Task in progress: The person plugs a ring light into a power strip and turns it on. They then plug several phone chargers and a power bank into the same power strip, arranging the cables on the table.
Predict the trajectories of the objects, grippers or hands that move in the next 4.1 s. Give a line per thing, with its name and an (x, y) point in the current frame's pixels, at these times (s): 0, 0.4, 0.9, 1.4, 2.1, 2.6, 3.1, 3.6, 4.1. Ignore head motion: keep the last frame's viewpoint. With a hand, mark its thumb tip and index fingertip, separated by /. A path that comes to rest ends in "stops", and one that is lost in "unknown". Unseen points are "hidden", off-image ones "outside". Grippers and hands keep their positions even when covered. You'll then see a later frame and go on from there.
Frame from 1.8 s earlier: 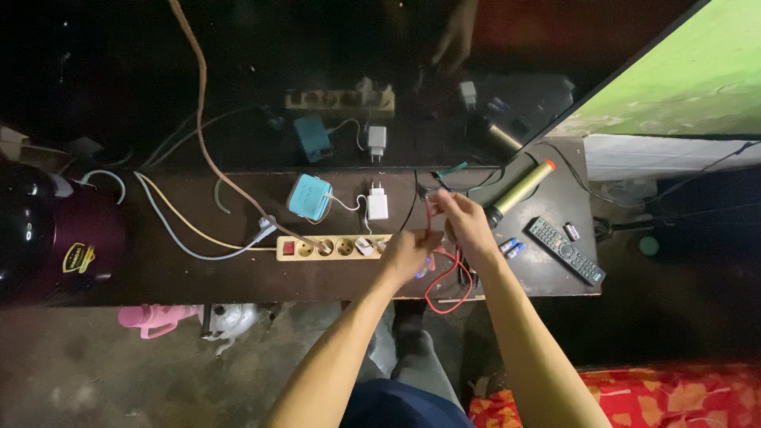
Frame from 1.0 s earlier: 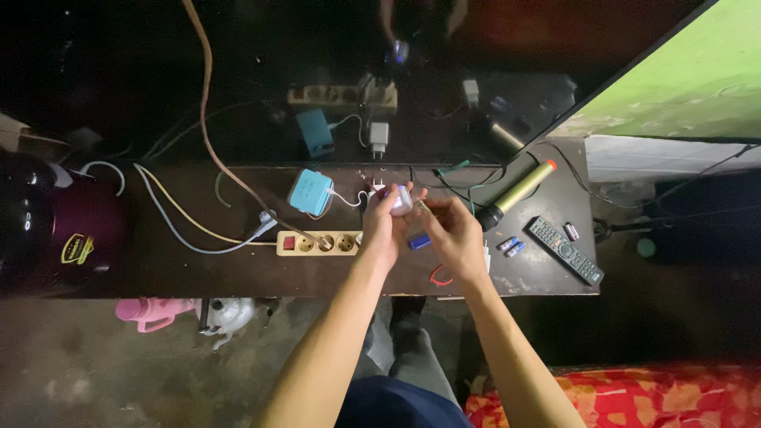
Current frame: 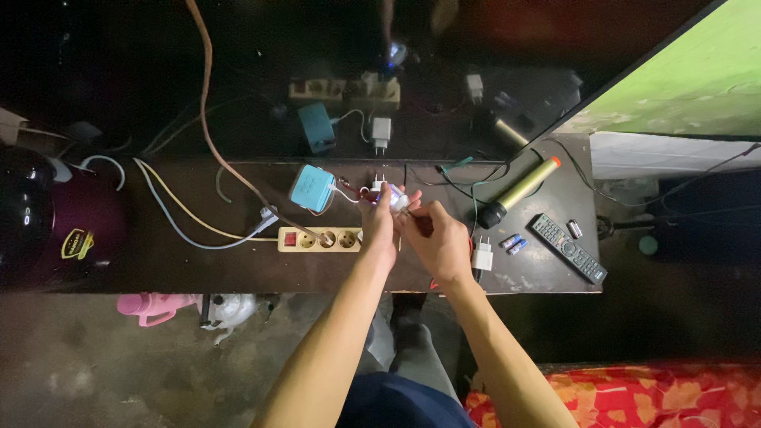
small translucent gadget with blue LED: (396, 199) (392, 201) (385, 204) (383, 233) (394, 263) (404, 262) (405, 267) (425, 270) (434, 274)
red USB cable: (435, 284) (466, 242) (464, 243) (424, 285) (425, 277) (460, 227) (462, 233) (449, 272) (454, 274)
white USB wall charger: (378, 187) (378, 187) (378, 187) (378, 187) (378, 187) (381, 179) (393, 185) (456, 197) (459, 210)
left hand: (385, 183)/(392, 189) (383, 186)/(390, 192) (378, 189)/(384, 190) (364, 203)/(381, 210) (387, 222)/(395, 246) (396, 222)/(411, 239) (397, 227)/(407, 251) (424, 226)/(434, 247) (442, 238)/(445, 249)
right hand: (404, 221)/(418, 216) (404, 223)/(412, 217) (393, 223)/(402, 217) (410, 194)/(415, 189) (406, 201)/(407, 194) (379, 199)/(400, 193) (392, 204)/(413, 197) (465, 202)/(441, 212) (464, 214)/(435, 225)

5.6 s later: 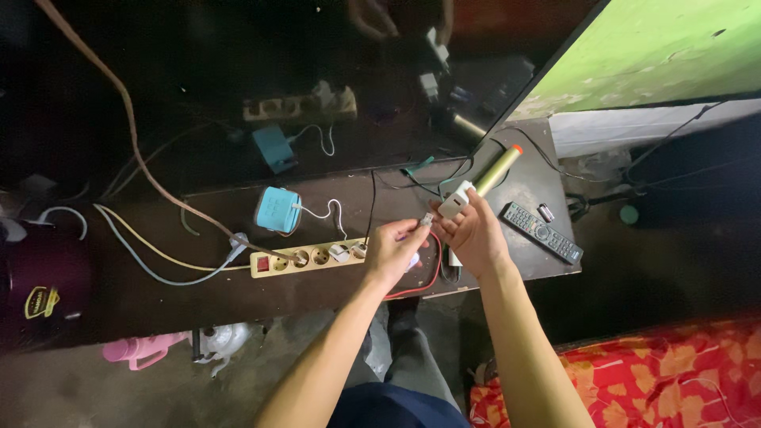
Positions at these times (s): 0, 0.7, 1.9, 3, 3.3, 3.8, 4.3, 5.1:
small translucent gadget with blue LED: (413, 260) (418, 259) (405, 260) (321, 286) (323, 294) (345, 284) (372, 269) (342, 303)
red USB cable: (433, 276) (427, 279) (424, 278) (376, 310) (376, 317) (394, 314) (407, 319) (393, 357)
white USB wall charger: (455, 201) (447, 199) (427, 208) (328, 230) (323, 238) (365, 215) (401, 227) (364, 282)
left hand: (427, 227)/(430, 228) (434, 227)/(439, 222) (419, 228)/(425, 230) (304, 254)/(321, 254) (310, 257)/(331, 263) (341, 251)/(354, 256) (363, 231)/(378, 245) (330, 265)/(348, 274)
right hand: (473, 190)/(446, 197) (463, 191)/(437, 194) (434, 208)/(425, 199) (330, 242)/(340, 238) (323, 241)/(334, 243) (367, 225)/(378, 217) (400, 239)/(412, 228) (374, 283)/(383, 281)

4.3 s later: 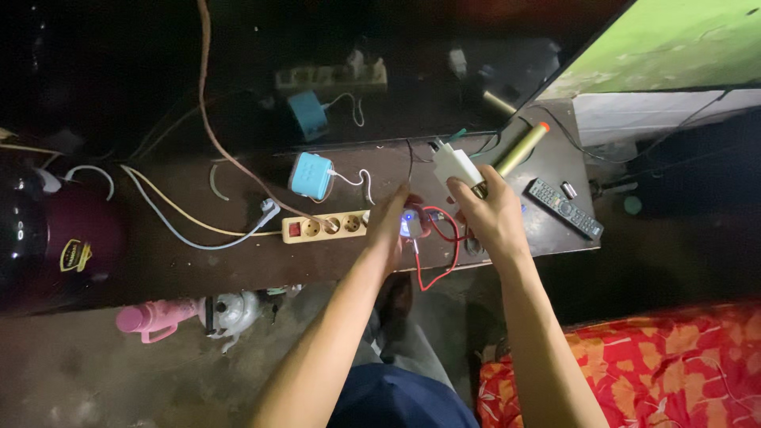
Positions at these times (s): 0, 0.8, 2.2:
small translucent gadget with blue LED: (411, 224) (379, 258) (326, 263)
red USB cable: (451, 267) (434, 307) (341, 303)
white USB wall charger: (457, 169) (416, 223) (330, 229)
left hand: (404, 185)/(418, 200) (369, 221)/(385, 232) (334, 236)/(346, 243)
right hand: (453, 182)/(460, 176) (424, 227)/(428, 230) (337, 236)/(355, 231)

